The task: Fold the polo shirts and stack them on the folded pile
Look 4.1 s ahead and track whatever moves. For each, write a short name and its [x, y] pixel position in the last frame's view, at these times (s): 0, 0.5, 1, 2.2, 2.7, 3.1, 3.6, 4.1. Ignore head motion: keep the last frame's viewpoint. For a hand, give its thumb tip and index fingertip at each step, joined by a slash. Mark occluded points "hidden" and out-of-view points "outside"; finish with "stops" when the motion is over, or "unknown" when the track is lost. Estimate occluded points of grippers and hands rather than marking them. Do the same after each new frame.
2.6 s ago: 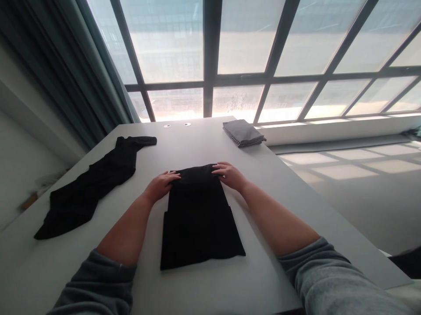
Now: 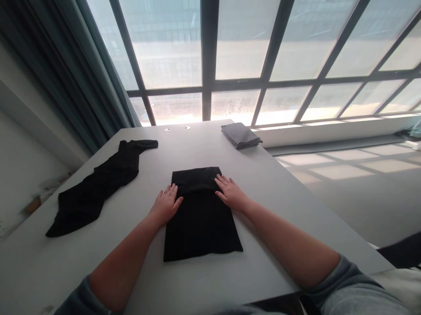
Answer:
black polo shirt: [200, 214] [198, 206] [201, 210] [203, 205] [203, 206] [203, 203] [204, 207] [202, 220]
left hand: [181, 198]/[179, 187] [173, 242]/[191, 229] [165, 233]/[170, 229] [197, 189]/[196, 185] [204, 193]/[204, 184] [201, 194]/[198, 185] [192, 191]/[187, 192] [198, 195]/[193, 198]
right hand: [215, 192]/[213, 179] [234, 236]/[213, 228] [238, 229]/[236, 232] [207, 190]/[208, 181] [208, 194]/[207, 183] [210, 190]/[212, 180] [212, 188]/[215, 181] [208, 191]/[205, 185]

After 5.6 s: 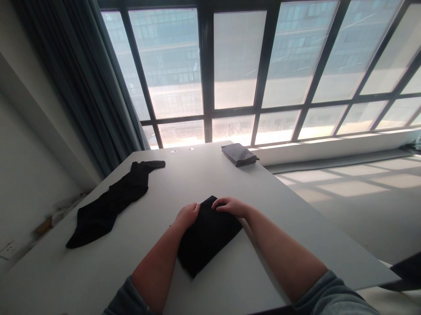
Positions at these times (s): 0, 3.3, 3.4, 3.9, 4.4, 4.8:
black polo shirt: [209, 235] [239, 150] stops
left hand: [199, 204]/[199, 212] [201, 206]/[204, 209] [201, 206]/[204, 209] [198, 204]/[198, 203] [186, 207]/[185, 199] [189, 213]/[188, 203]
right hand: [216, 211]/[212, 209] [247, 156]/[250, 152] [243, 160]/[245, 155] [206, 184]/[210, 176] [201, 207]/[201, 196] [212, 214]/[209, 203]

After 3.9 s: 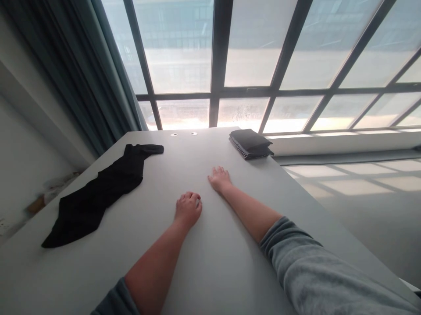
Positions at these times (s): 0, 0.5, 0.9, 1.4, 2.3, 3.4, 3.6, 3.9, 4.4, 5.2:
black polo shirt: [103, 191] [103, 191] [103, 191] [103, 191] [107, 192] [146, 187] [147, 186] [155, 192] [161, 197] [163, 198]
left hand: [199, 202]/[200, 199] [186, 203]/[185, 193] [189, 211]/[188, 198] [198, 203]/[189, 193] [139, 199]/[139, 198] [164, 214]/[171, 201] [164, 204]/[168, 202] [188, 201]/[189, 204] [193, 206]/[192, 201] [191, 204]/[188, 197]
right hand: [209, 176]/[215, 168] [203, 205]/[204, 191] [216, 214]/[213, 200] [215, 208]/[213, 196] [217, 208]/[214, 198] [210, 223]/[201, 216] [205, 222]/[199, 214] [195, 211]/[197, 199] [205, 205]/[204, 197] [210, 203]/[207, 203]

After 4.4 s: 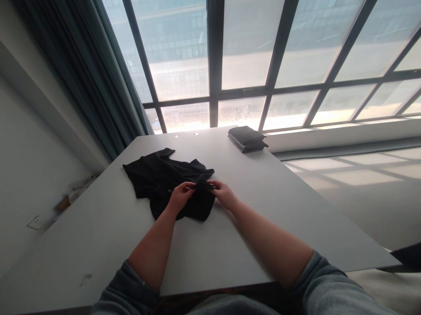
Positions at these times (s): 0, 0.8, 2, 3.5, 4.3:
left hand: [197, 188]/[196, 186] [195, 188]/[192, 182] [180, 184]/[180, 180] [204, 194]/[204, 191] [208, 199]/[208, 200]
right hand: [207, 188]/[206, 183] [210, 186]/[209, 187] [206, 200]/[203, 197] [217, 183]/[218, 170] [219, 187]/[214, 185]

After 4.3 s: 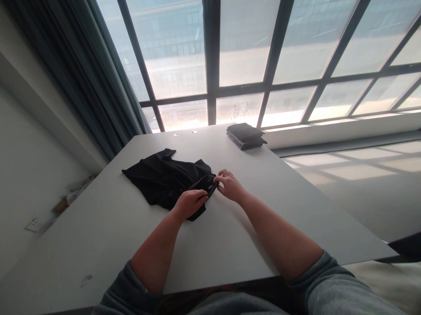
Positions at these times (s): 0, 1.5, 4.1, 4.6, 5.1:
black polo shirt: [170, 180] [176, 183] [175, 95] [189, 121] [191, 88]

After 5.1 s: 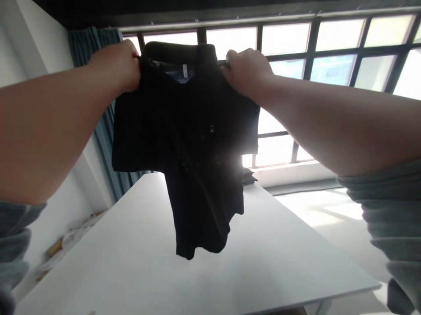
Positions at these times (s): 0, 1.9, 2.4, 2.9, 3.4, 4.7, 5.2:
black polo shirt: [197, 149] hidden [201, 211] [209, 241] [215, 265] [212, 264] [210, 264]

